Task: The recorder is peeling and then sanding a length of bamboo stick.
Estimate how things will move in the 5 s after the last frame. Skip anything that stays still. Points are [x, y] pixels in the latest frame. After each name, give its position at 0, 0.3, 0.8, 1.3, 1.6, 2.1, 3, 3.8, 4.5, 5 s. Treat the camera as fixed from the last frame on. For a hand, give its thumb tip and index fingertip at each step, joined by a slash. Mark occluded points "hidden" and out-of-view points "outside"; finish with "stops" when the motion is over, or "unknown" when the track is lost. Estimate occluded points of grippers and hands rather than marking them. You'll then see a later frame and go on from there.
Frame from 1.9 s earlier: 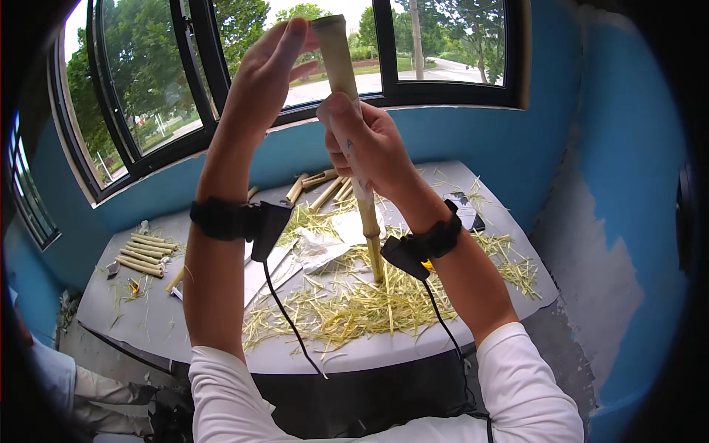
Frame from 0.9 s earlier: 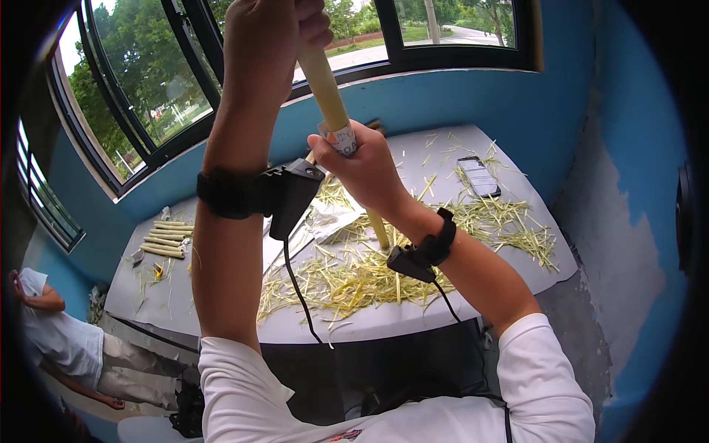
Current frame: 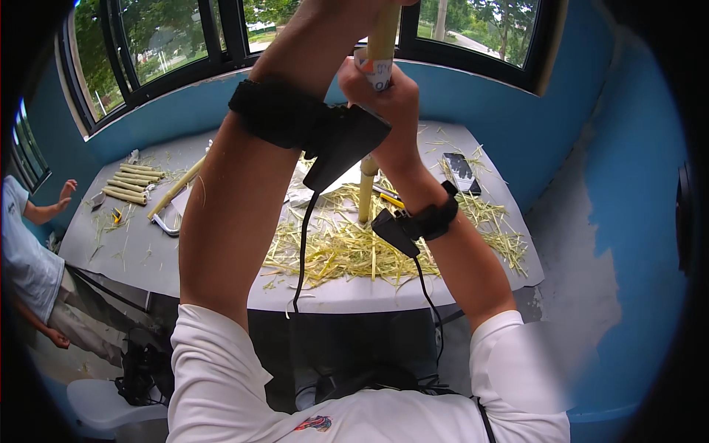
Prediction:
long peeled bamboo stick: [374, 122] [370, 123] [365, 113] [367, 109] [358, 102] [330, 103] [308, 74] [304, 117] [304, 119] [288, 137]
sheet of sandpaper with white printed back: [377, 83] [369, 126] [367, 156] [366, 156] [358, 159] [356, 197] [352, 177] [363, 175] [374, 180] [358, 183]
left hand: outside outside outside outside outside outside/[305, 4] outside [241, 24]/[241, 50] [214, 20]/[212, 49] [206, 52]/[208, 84]
right hand: [342, 70]/[348, 79] [344, 103]/[348, 111] [342, 143]/[350, 161] [343, 150]/[347, 160] [365, 134]/[345, 151] [348, 182]/[341, 187] [339, 167]/[341, 174] [339, 173]/[363, 184] [344, 180]/[367, 196] [333, 187]/[352, 197]

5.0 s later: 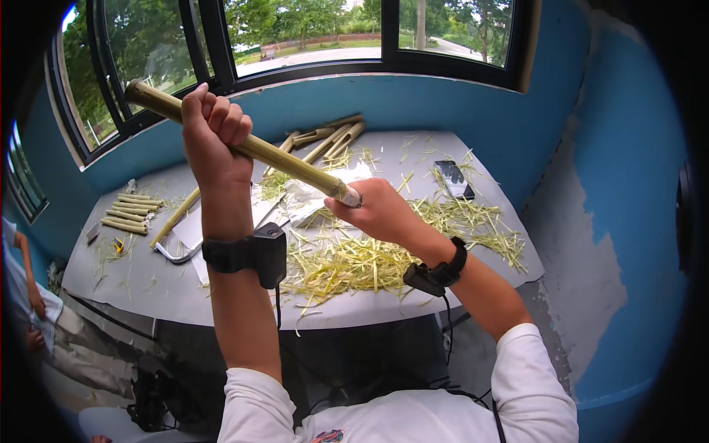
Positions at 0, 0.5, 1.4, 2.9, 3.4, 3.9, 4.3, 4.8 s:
long peeled bamboo stick: [282, 162] [291, 165] [281, 165] [271, 169] [271, 171] [281, 183] [275, 174] [276, 181]
sheet of sandpaper with white printed back: [352, 199] [357, 215] [369, 245] [337, 218] [343, 235] [350, 254] [343, 218] [352, 251]
left hand: [199, 85]/[203, 116] [218, 74]/[217, 108] [212, 66]/[221, 90] [286, 144]/[291, 173] [283, 148]/[289, 181] [288, 154]/[281, 190] [287, 149]/[293, 181] [278, 151]/[280, 188]
right hand: [328, 205]/[348, 214] [328, 221]/[351, 233] [331, 242]/[353, 250] [328, 216]/[342, 221] [338, 219]/[337, 231] [335, 221]/[339, 252] [329, 226]/[348, 226] [339, 230]/[347, 251]

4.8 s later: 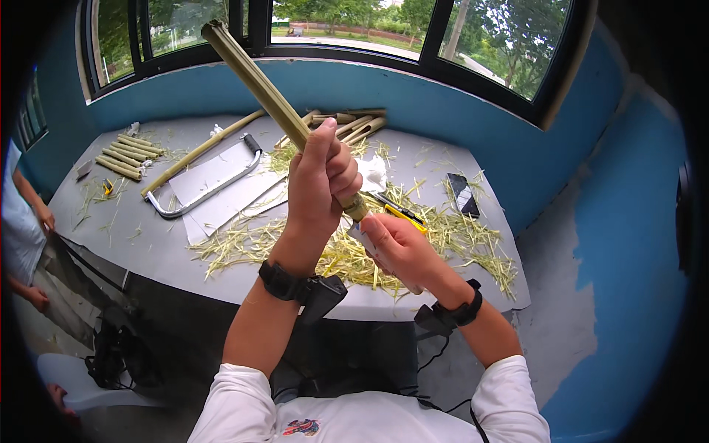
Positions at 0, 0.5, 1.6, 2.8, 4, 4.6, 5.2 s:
long peeled bamboo stick: [315, 153] [326, 166] [318, 159] [306, 176] [287, 172] [285, 174] [281, 174]
sheet of sandpaper with white printed back: [373, 244] [375, 252] [367, 234] [355, 243] [349, 234] stops
left hand: [328, 121]/[319, 161] [337, 129]/[330, 167] [339, 134]/[337, 172] [327, 158]/[324, 190] [315, 151]/[313, 185] [310, 152]/[312, 187] [306, 151]/[309, 188]
right hand: [366, 220]/[367, 243] [375, 215]/[364, 249] [367, 216]/[360, 227] [351, 222]/[351, 232] [349, 227]/[350, 234] [342, 223]/[345, 228] [341, 225]/[345, 234]

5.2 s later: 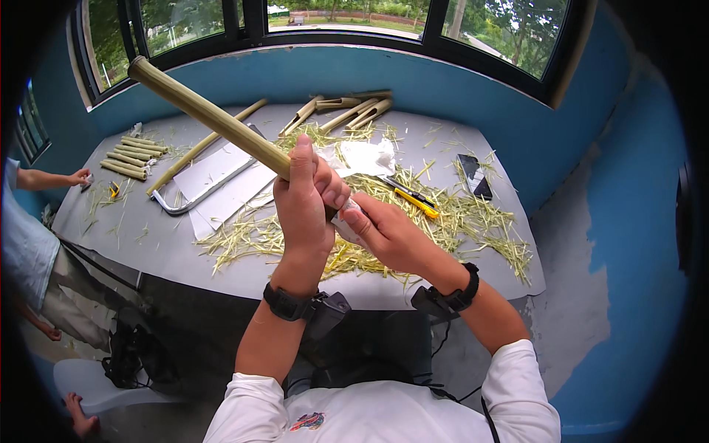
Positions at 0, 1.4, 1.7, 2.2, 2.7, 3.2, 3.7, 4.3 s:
long peeled bamboo stick: [279, 163] [286, 169] [275, 167] [271, 178] [280, 174] [275, 184] [269, 182] [264, 185]
sheet of sandpaper with white printed back: [349, 223] [355, 227] [371, 228] [370, 231] [362, 242] [385, 261] [368, 242] [355, 219]
left hand: [303, 137]/[308, 176] [307, 140]/[317, 178] [266, 130]/[279, 168] [240, 133]/[259, 168] [293, 148]/[307, 191] [266, 152]/[284, 195] [277, 142]/[285, 185] [268, 152]/[283, 184]
right hand: [345, 213]/[351, 222] [350, 210]/[356, 224] [365, 221]/[372, 232] [364, 224]/[369, 233] [359, 227]/[360, 243] [373, 234]/[374, 266] [359, 238]/[366, 240] [347, 232]/[363, 223]

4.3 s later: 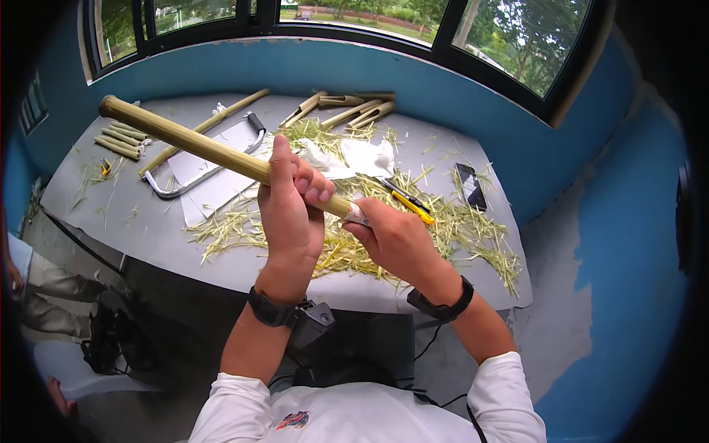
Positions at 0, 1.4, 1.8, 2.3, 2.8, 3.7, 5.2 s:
long peeled bamboo stick: [269, 174] [311, 177] [303, 167] [293, 172] [309, 176] [325, 177] [295, 170]
sheet of sandpaper with white printed back: [358, 217] [394, 268] [375, 233] [372, 229] [388, 274] [390, 265] [371, 245]
left hand: [278, 139]/[290, 174] [315, 138]/[316, 185] [316, 135]/[319, 185] [309, 142]/[317, 184] [317, 138]/[314, 190] [322, 128]/[319, 168] [300, 133]/[299, 172]
right hand: [349, 230]/[366, 223] [382, 235]/[381, 269] [365, 236]/[377, 242] [356, 236]/[375, 229] [372, 242]/[373, 268] [392, 224]/[368, 254] [363, 240]/[369, 244]

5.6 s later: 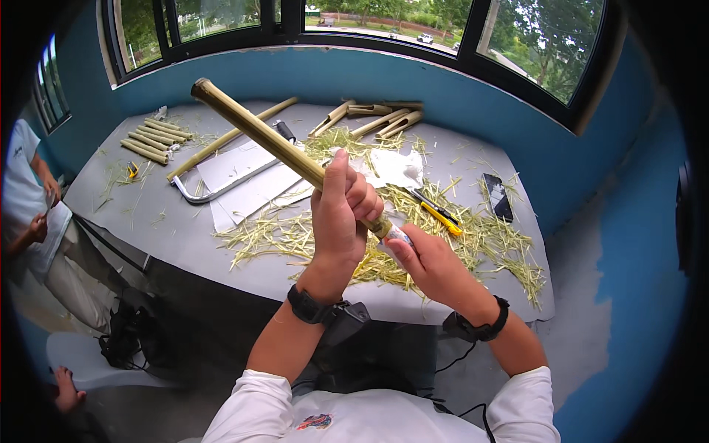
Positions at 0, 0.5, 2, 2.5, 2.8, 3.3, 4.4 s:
long peeled bamboo stick: [323, 182] [332, 185] [330, 179] [337, 181] [348, 183] [350, 187] [344, 182]
sheet of sandpaper with white printed back: [397, 244] [417, 280] [406, 240] [404, 238] [396, 249] [400, 250] [411, 239]
left hand: [339, 151]/[342, 188] [335, 150]/[328, 192] [354, 146]/[358, 189] [352, 152]/[357, 191] [349, 150]/[352, 193] [362, 159]/[364, 193] [363, 157]/[371, 189]
right hand: [391, 244]/[399, 248] [404, 246]/[406, 280] [394, 251]/[407, 249] [392, 246]/[405, 250] [393, 246]/[401, 260] [396, 242]/[401, 256] [396, 251]/[414, 246]

